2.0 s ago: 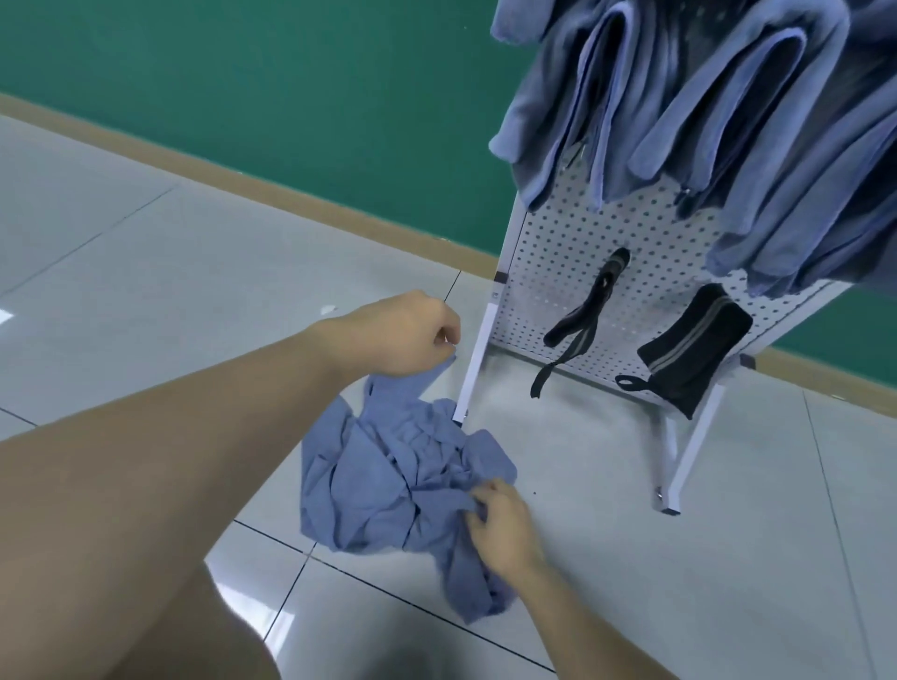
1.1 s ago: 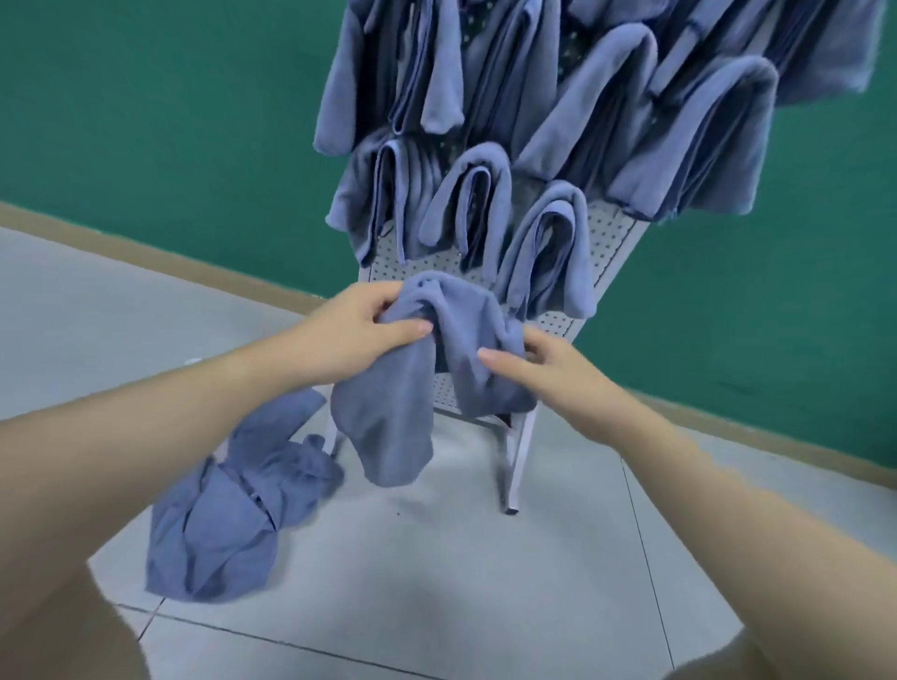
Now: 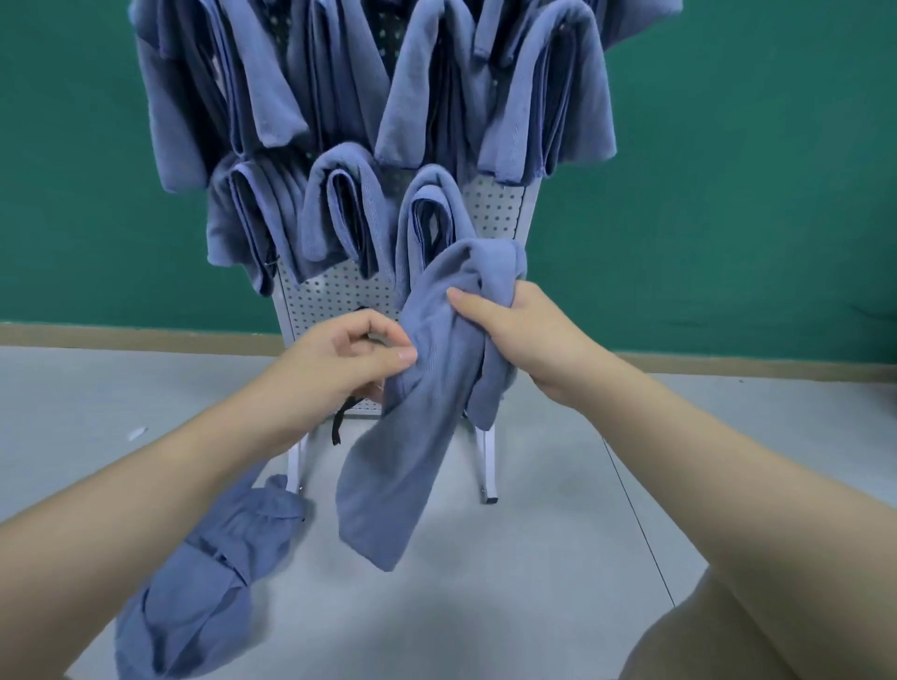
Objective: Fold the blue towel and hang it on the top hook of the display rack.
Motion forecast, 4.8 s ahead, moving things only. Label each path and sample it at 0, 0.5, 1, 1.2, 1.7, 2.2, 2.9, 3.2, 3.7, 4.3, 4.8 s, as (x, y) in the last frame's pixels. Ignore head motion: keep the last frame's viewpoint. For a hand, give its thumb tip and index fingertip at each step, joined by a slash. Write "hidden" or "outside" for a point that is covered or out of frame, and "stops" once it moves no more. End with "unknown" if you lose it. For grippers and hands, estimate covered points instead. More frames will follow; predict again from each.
blue towel: (430, 386) (440, 381) (403, 398) (399, 375) (329, 396) (347, 425) (343, 435) (344, 429) (350, 432) (356, 400) (369, 428)
left hand: (426, 362)/(408, 355) (425, 355)/(419, 369) (412, 343)/(379, 356) (330, 289)/(307, 312) (337, 283)/(326, 305) (355, 298)/(367, 335) (379, 334)/(399, 350) (375, 342)/(393, 339) (381, 344)/(395, 332) (337, 307)/(342, 313) (374, 321)/(368, 356)
right hand: (453, 289)/(448, 301) (421, 290)/(419, 315) (405, 327)/(412, 329) (477, 327)/(488, 331) (415, 372)/(437, 380) (362, 354)/(396, 377) (365, 336)/(390, 374) (374, 338)/(388, 371) (377, 350)/(406, 383) (386, 346)/(427, 368) (393, 347)/(431, 371)

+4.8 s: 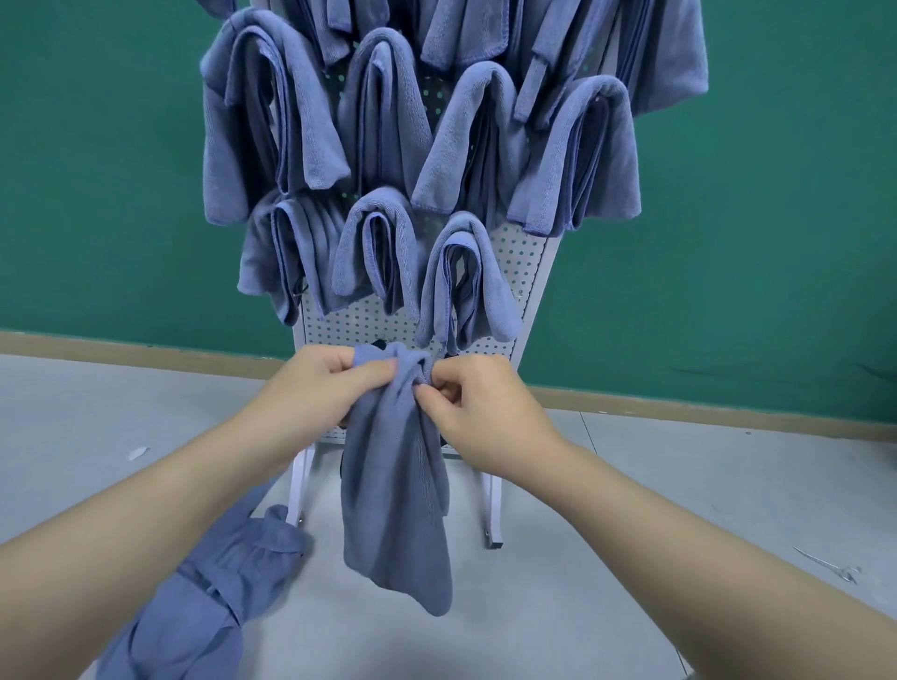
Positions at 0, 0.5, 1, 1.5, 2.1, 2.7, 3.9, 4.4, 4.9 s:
blue towel: (395, 470) (393, 451) (379, 401) (395, 455) (394, 439) (407, 461) (408, 454) (391, 425) (395, 418)
left hand: (407, 362)/(397, 396) (399, 375)/(402, 367) (367, 328)/(387, 313) (440, 389)/(434, 340) (375, 388)/(388, 373) (414, 368)/(427, 361) (420, 362)/(434, 371) (382, 355)/(420, 342) (387, 360)/(406, 330)
right hand: (422, 388)/(460, 414) (420, 375)/(417, 389) (415, 384)/(433, 411) (407, 353)/(441, 407) (447, 324)/(494, 366) (442, 344)/(491, 359) (426, 355)/(460, 391) (408, 365)/(400, 403) (408, 388)/(413, 412)

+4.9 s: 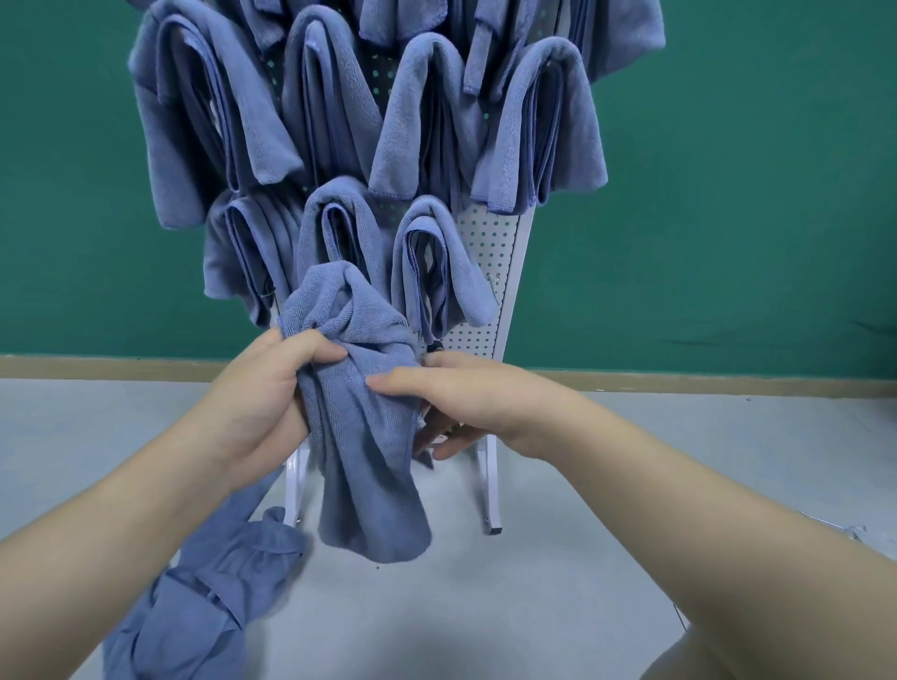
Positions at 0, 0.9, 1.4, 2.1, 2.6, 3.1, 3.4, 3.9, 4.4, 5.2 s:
blue towel: (359, 414) (374, 445) (377, 429) (348, 423) (365, 392) (395, 400) (378, 415) (380, 412) (401, 412) (394, 430)
left hand: (344, 354)/(367, 323) (403, 382)/(410, 363) (389, 377)/(410, 345) (354, 337)/(383, 331) (309, 323)/(329, 323) (271, 306)/(306, 301) (247, 304)/(278, 303) (247, 310)/(276, 323) (263, 318)/(295, 324) (299, 355)/(313, 340)
right hand: (366, 381)/(378, 405) (391, 324)/(441, 362) (389, 327)/(429, 353) (358, 337)/(352, 379) (487, 262)/(460, 284) (531, 251)/(497, 281) (486, 311)/(464, 319) (519, 273)/(499, 309) (524, 287)/(498, 289) (513, 277)/(488, 299)

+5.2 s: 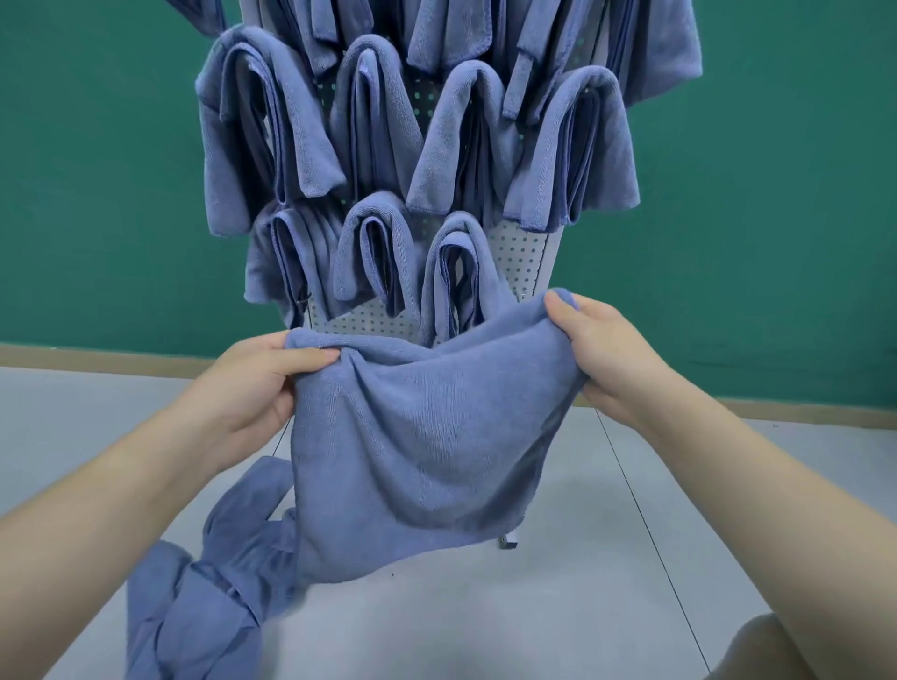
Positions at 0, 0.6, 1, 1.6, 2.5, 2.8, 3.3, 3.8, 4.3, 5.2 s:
blue towel: (423, 437) (416, 403) (431, 428) (415, 425) (407, 428) (419, 413) (428, 412) (421, 451) (422, 395) (416, 393)
left hand: (336, 360)/(350, 347) (316, 313)/(346, 333) (334, 352)/(366, 349) (341, 342)/(349, 359) (344, 347)/(357, 337) (333, 320)/(349, 339) (349, 359)/(367, 323) (341, 310)/(368, 342) (347, 333)/(366, 324) (336, 312)/(357, 300)
right hand: (544, 294)/(519, 314) (550, 319)/(532, 289) (537, 312)/(508, 292) (529, 317)/(506, 328) (524, 361)/(523, 384) (528, 299)/(499, 329) (515, 321)/(496, 320) (521, 293)/(492, 314) (520, 316)/(503, 309) (515, 311)/(500, 301)

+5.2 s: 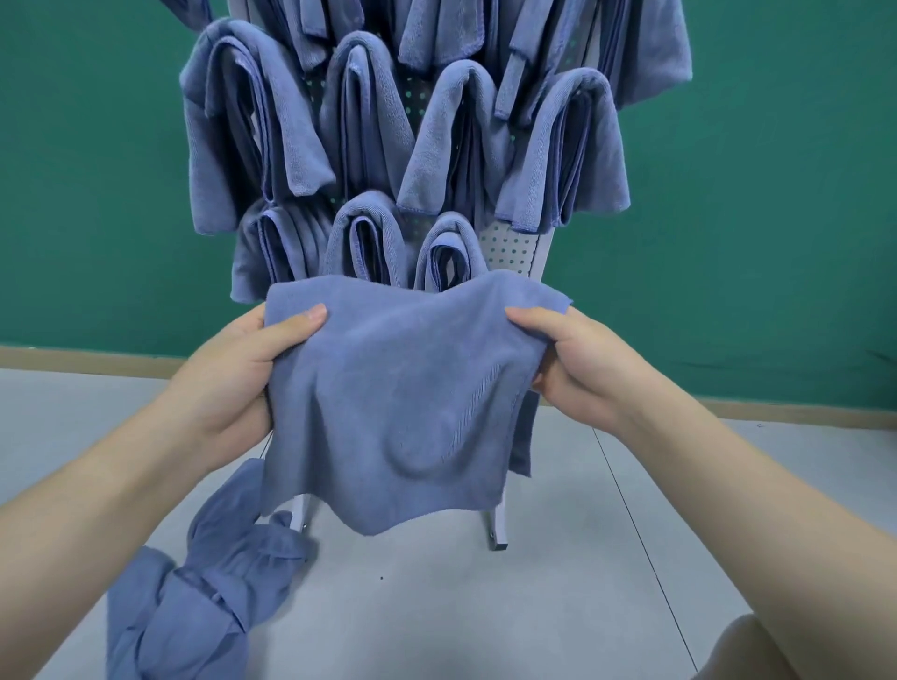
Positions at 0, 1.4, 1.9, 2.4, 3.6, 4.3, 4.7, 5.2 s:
blue towel: (406, 395) (405, 415) (415, 427) (435, 415) (436, 414) (416, 391) (415, 407) (434, 421)
left hand: (324, 314)/(346, 301) (342, 347)/(363, 345) (323, 306)/(344, 328) (312, 316)/(351, 321) (337, 334)/(357, 360) (306, 349)/(339, 336) (309, 339)/(336, 356) (302, 360)/(350, 363)
right hand: (506, 313)/(492, 303) (503, 335)/(482, 326) (500, 317)/(471, 336) (500, 324)/(477, 329) (533, 286)/(502, 308) (522, 330)/(494, 319) (537, 334)/(509, 306) (522, 314)/(489, 318)

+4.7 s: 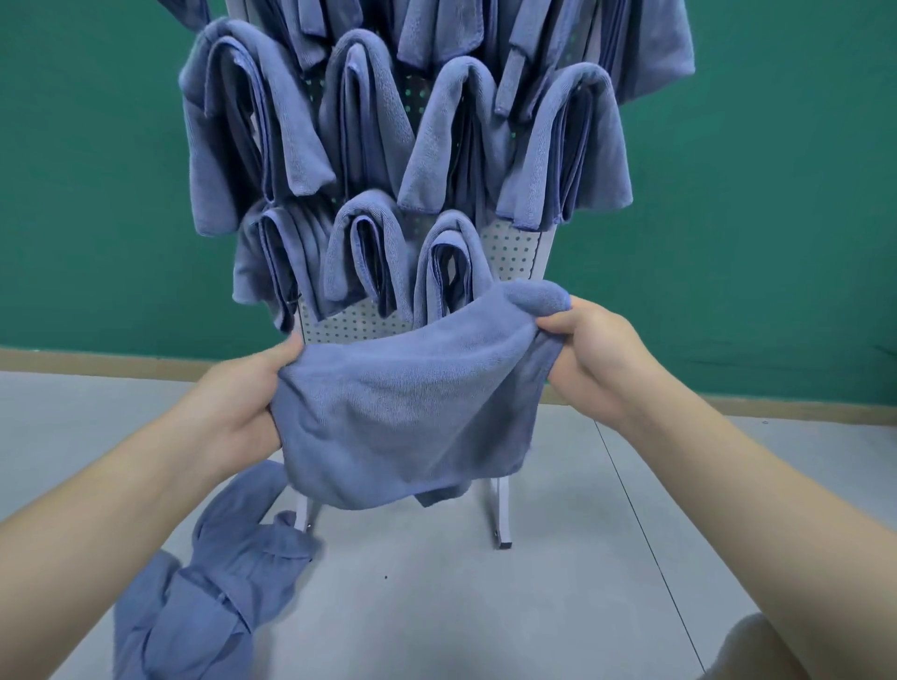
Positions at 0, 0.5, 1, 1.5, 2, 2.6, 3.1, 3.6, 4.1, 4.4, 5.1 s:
blue towel: (418, 407) (436, 420) (418, 425) (417, 406) (399, 395) (410, 433) (391, 465) (382, 468) (398, 460) (426, 466) (413, 441)
left hand: (311, 339)/(338, 356) (303, 360)/(352, 363) (289, 345)/(311, 354) (300, 324)/(317, 329) (254, 303)/(270, 304) (283, 348)/(279, 353) (371, 384)/(358, 415) (366, 398)/(402, 373) (379, 416)/(375, 398) (371, 378)/(341, 384) (364, 368)/(336, 361)
right hand: (539, 332)/(511, 304) (525, 312)/(491, 316) (531, 338)/(518, 344) (535, 326)/(532, 334) (539, 313)/(534, 310) (525, 339)/(520, 337) (415, 396)/(412, 411) (385, 366)/(381, 386) (420, 330)/(427, 357) (456, 312)/(462, 349) (421, 307)/(453, 319)

